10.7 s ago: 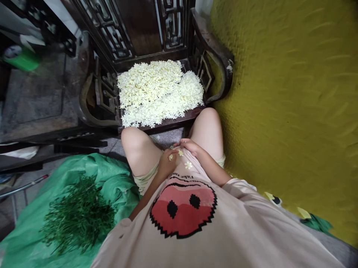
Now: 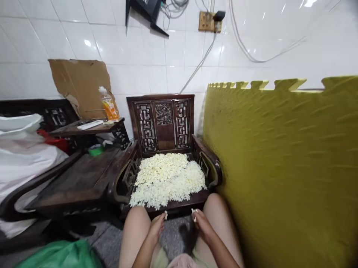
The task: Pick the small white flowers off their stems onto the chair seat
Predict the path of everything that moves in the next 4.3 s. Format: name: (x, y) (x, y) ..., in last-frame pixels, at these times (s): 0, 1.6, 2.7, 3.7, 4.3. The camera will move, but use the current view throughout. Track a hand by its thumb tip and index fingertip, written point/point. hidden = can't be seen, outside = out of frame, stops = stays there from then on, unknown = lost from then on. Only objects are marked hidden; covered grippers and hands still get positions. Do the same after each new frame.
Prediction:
handful of small white flowers: (194, 215) (192, 193) (181, 194) (188, 196) (183, 205)
left hand: (168, 211)/(164, 218) (160, 211)/(157, 217) (169, 190)/(170, 186) unknown
right hand: (193, 212)/(195, 217) (191, 188)/(192, 190) (177, 189)/(176, 191) (185, 188)/(182, 192) (177, 194)/(177, 201)

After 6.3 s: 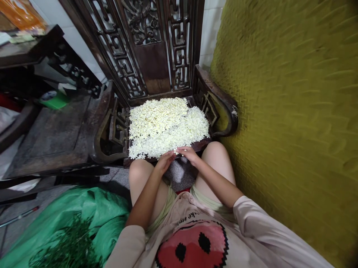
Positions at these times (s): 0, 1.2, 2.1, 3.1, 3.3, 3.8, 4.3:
left hand: (173, 153)/(174, 153) (173, 154)/(173, 156) (160, 145)/(159, 144) (175, 152)/(174, 149) stops

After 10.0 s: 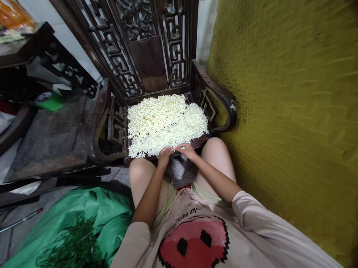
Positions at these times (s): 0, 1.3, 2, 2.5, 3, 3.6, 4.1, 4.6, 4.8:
left hand: (174, 149)/(173, 148) (172, 150)/(173, 151) (152, 144)/(150, 143) (175, 150)/(173, 148) stops

